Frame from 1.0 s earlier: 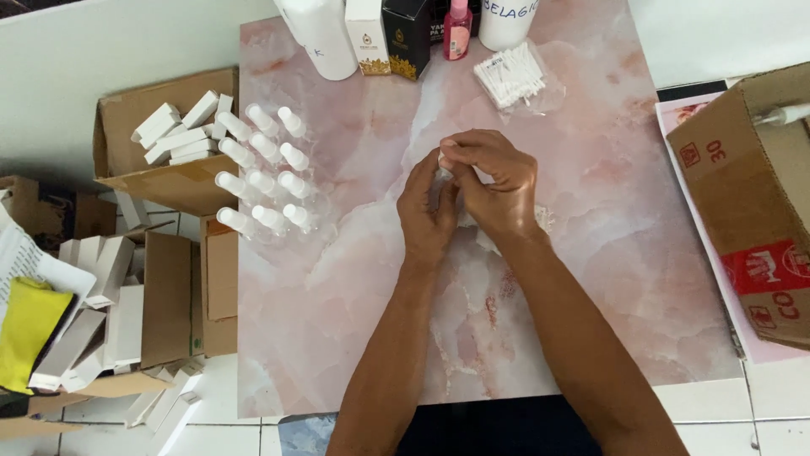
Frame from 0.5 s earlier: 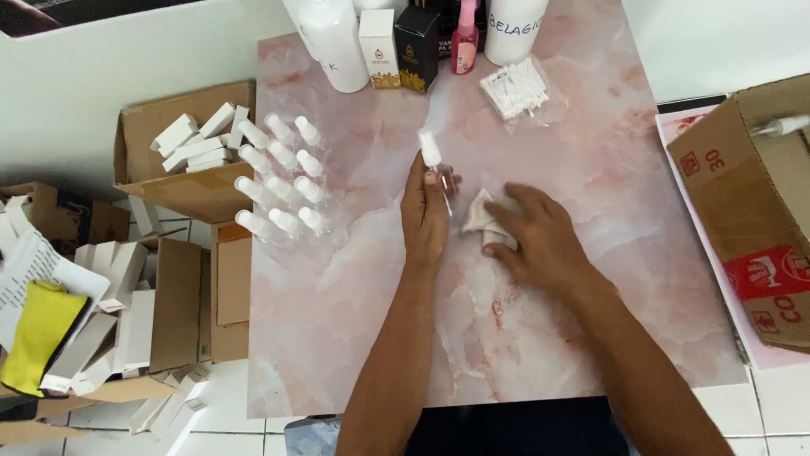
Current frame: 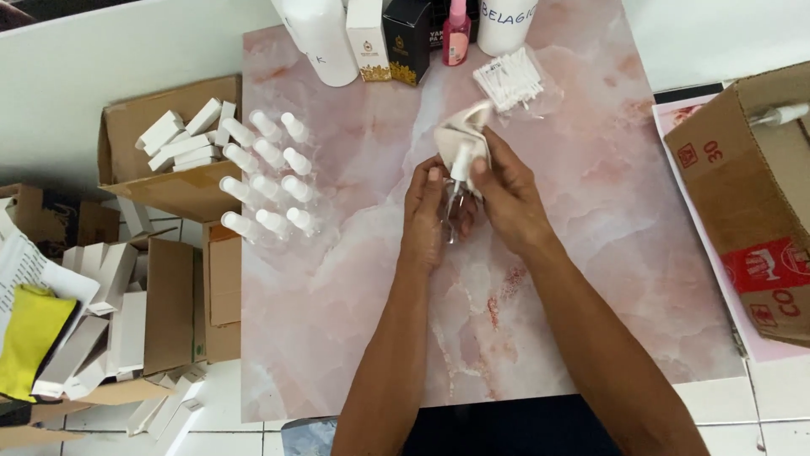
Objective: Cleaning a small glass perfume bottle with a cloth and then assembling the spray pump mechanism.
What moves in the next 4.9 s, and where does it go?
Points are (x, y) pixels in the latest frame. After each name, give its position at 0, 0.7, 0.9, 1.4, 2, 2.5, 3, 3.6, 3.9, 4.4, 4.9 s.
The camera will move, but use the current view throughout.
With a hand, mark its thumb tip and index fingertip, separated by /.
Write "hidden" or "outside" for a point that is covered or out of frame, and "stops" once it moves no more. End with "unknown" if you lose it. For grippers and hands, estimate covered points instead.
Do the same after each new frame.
small clear glass spray bottle with white pump: (456, 193) (469, 182) (465, 178) (421, 166) (435, 184) (445, 180) (444, 185) (399, 178) (390, 163) (351, 154) (335, 153)
white wiping cloth: (463, 137) (466, 141) (469, 143) (427, 166) (437, 198) stops
left hand: (433, 166)/(450, 162) (462, 171)/(457, 144) (453, 170)/(452, 140) (415, 173)/(430, 170) (418, 165)/(456, 164) (430, 171)/(455, 164) (440, 182)/(438, 155) (412, 183)/(371, 166) (382, 200)/(344, 192) (364, 207)/(340, 190) (375, 213)/(348, 194)
right hand: (476, 158)/(469, 124) (468, 158)/(466, 136) (472, 164)/(480, 128) (432, 202)/(421, 159) (471, 174)/(468, 139) (454, 191)/(465, 145) (438, 198)/(443, 163) (412, 195)/(404, 165) (382, 191)/(384, 156) (351, 179)/(349, 145) (342, 184)/(331, 145)

